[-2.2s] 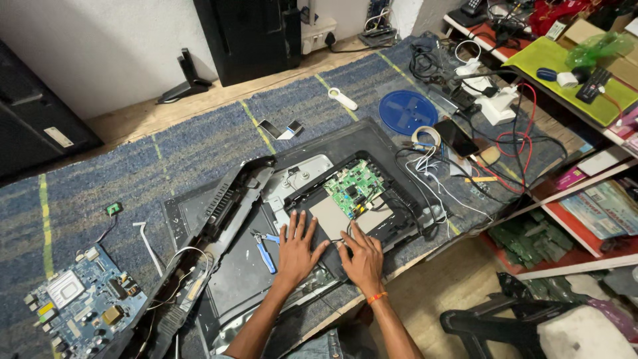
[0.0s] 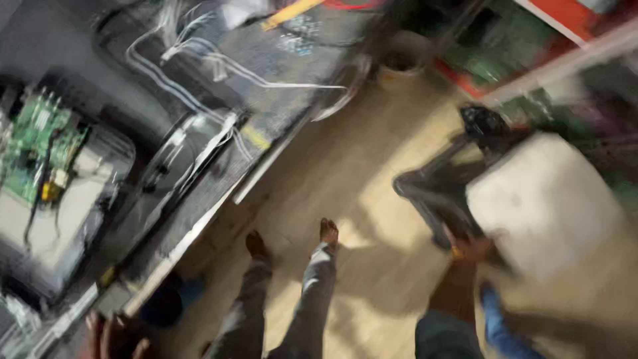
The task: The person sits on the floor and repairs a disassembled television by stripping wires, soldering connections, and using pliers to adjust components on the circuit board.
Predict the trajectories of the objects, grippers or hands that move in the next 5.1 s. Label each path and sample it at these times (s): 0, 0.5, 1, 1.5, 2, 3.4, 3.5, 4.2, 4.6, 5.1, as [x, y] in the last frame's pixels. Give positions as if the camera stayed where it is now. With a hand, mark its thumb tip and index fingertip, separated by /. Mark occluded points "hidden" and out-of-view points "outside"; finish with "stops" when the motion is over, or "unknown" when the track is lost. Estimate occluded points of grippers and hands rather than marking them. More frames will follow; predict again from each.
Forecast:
black plastic stool with white seat: [518, 204] [448, 192] [445, 185] [424, 192] [338, 249] hidden hidden hidden hidden hidden
thin white wire with connector: [254, 79] [254, 79] [254, 79] [254, 79] [254, 79] [120, 158] [133, 175] [222, 215] [263, 188] [244, 208]
left hand: [143, 330]/[111, 312] [159, 327]/[128, 308] [163, 327]/[133, 316] [172, 318]/[145, 308] [216, 290]/[183, 271] [50, 218]/[85, 185] [50, 223]/[80, 192] [213, 278]/[180, 255] [250, 272]/[229, 251] [215, 235]/[193, 216]
right hand: [511, 215]/[482, 214] [480, 192]/[468, 198] [441, 187]/[435, 193] [387, 206]/[386, 211] [311, 260]/[314, 263] [105, 224]/[77, 234] [124, 228]/[94, 238] [213, 228]/[186, 220] [241, 125]/[241, 141] [239, 192]/[253, 204]

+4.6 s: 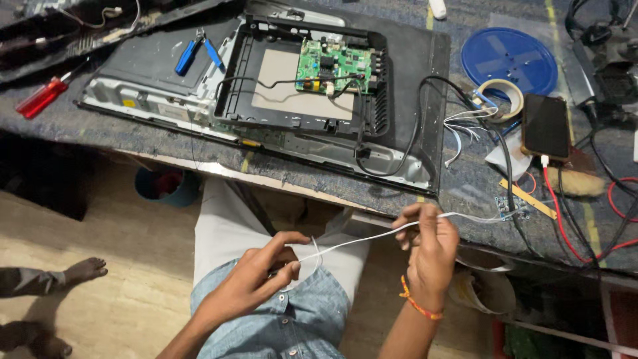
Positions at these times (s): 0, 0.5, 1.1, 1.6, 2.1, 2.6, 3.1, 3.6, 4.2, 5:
thin white wire with connector: [359, 240] [325, 229] [342, 240] [335, 228] [326, 231] [304, 204] [331, 213] [335, 215] [337, 192] [348, 192]
grey soldering iron: hidden hidden hidden hidden hidden hidden outside outside [448, 262] [382, 242]
left hand: [295, 270]/[305, 241] [320, 224]/[326, 197] [335, 235]/[339, 237] [324, 225]/[327, 227] [313, 224]/[312, 221] [298, 193]/[299, 187] [327, 201]/[326, 193] [328, 203]/[327, 195] [332, 186]/[337, 186] [348, 179]/[352, 183]
right hand: [424, 206]/[403, 208] [337, 217]/[328, 234] [336, 251]/[353, 229] [341, 231]/[344, 226] [350, 246]/[357, 245] [397, 234]/[399, 234] outside outside [463, 278]/[453, 272] [375, 240]/[392, 227]

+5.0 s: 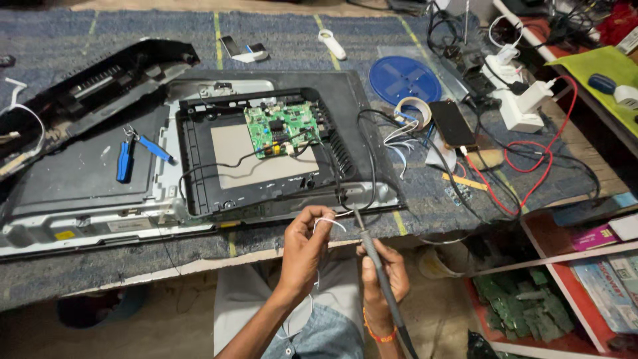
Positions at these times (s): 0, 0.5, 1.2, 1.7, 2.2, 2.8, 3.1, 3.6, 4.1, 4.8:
thin white wire with connector: [324, 225] [325, 225] [323, 230] [328, 236] [334, 258] [304, 254] [308, 245] [326, 247] [325, 245] [343, 223]
grey soldering iron: [375, 259] [370, 259] [371, 264] [378, 241] [369, 248] [418, 257] [395, 262] [370, 252] [374, 245] [373, 258]
left hand: [329, 217]/[333, 219] [333, 222]/[334, 222] [333, 225]/[335, 225] [333, 233]/[335, 237] [340, 252]/[338, 257] [312, 243]/[310, 250] [312, 238]/[312, 231] [335, 249]/[333, 236] [327, 235]/[329, 240] [342, 229]/[341, 223]
right hand: [368, 260]/[377, 242] [361, 256]/[367, 238] [363, 260]/[367, 243] [356, 238]/[367, 231] [353, 243]/[362, 236] [402, 240]/[411, 237] [376, 258]/[388, 254] [347, 249]/[363, 245] [359, 246]/[363, 231] [368, 262]/[377, 249]

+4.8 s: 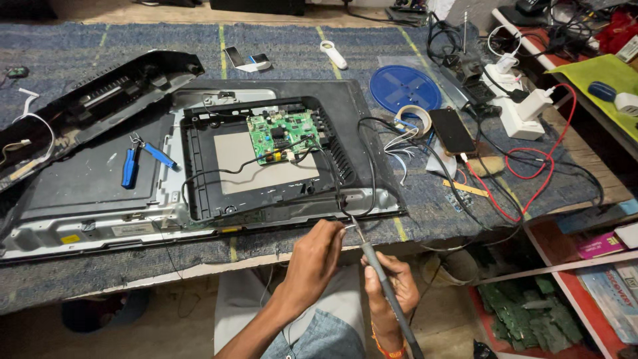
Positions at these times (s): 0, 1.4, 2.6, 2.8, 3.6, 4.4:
thin white wire with connector: [344, 229] [341, 246] [321, 251] [325, 252] [312, 268] [320, 234]
grey soldering iron: [375, 264] [381, 259] [427, 247] [488, 212] [523, 42] [495, 54]
left hand: [343, 235]/[342, 230] [343, 238]/[335, 240] [317, 241]/[318, 248] [321, 240]/[321, 240] [311, 263]/[308, 255] [314, 241]/[314, 235]
right hand: [370, 269]/[378, 255] [377, 260]/[383, 247] [423, 244]/[420, 231] [482, 199]/[486, 196] [499, 42]/[502, 52] [494, 85]/[494, 85]

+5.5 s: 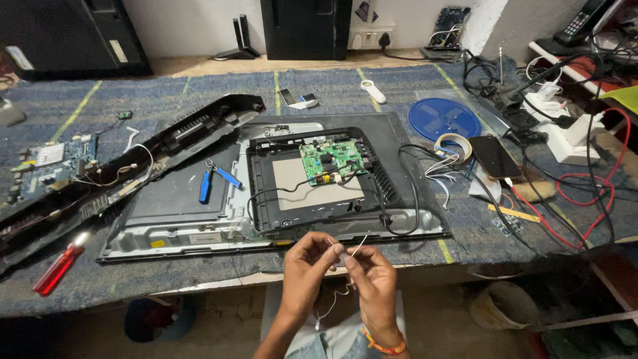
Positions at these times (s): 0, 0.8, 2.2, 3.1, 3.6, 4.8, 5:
thin white wire with connector: [344, 271] [382, 309] [327, 311] [349, 304] [354, 320] [357, 331] [357, 329]
left hand: [339, 248]/[338, 247] [376, 329]/[369, 317] [245, 276]/[261, 277] [333, 265]/[335, 258] [333, 278]/[330, 274] [343, 286]/[340, 284] [342, 284]/[343, 286]
right hand: [348, 260]/[349, 254] [460, 281]/[454, 275] [502, 299]/[501, 299] [342, 280]/[337, 276] [340, 284]/[346, 283] [349, 289]/[361, 287] [345, 289]/[350, 285]

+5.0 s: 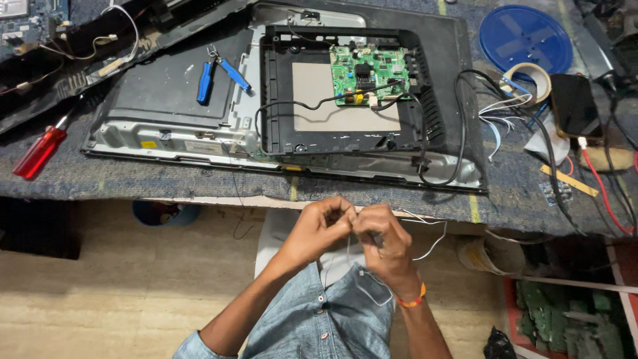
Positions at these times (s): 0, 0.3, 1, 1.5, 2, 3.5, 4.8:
thin white wire with connector: [359, 267] [352, 252] [363, 268] [361, 268] [348, 233] [380, 220] [371, 220]
left hand: [352, 220]/[352, 221] [351, 215]/[350, 222] [366, 223]/[362, 220] [365, 227]/[362, 224] [333, 193]/[340, 199] [349, 213]/[345, 210] [369, 203]/[365, 208]
right hand: [355, 227]/[363, 226] [356, 227]/[363, 229] [370, 228]/[392, 230] [371, 231]/[391, 232] [361, 242]/[376, 244] outside [389, 240]/[398, 224]

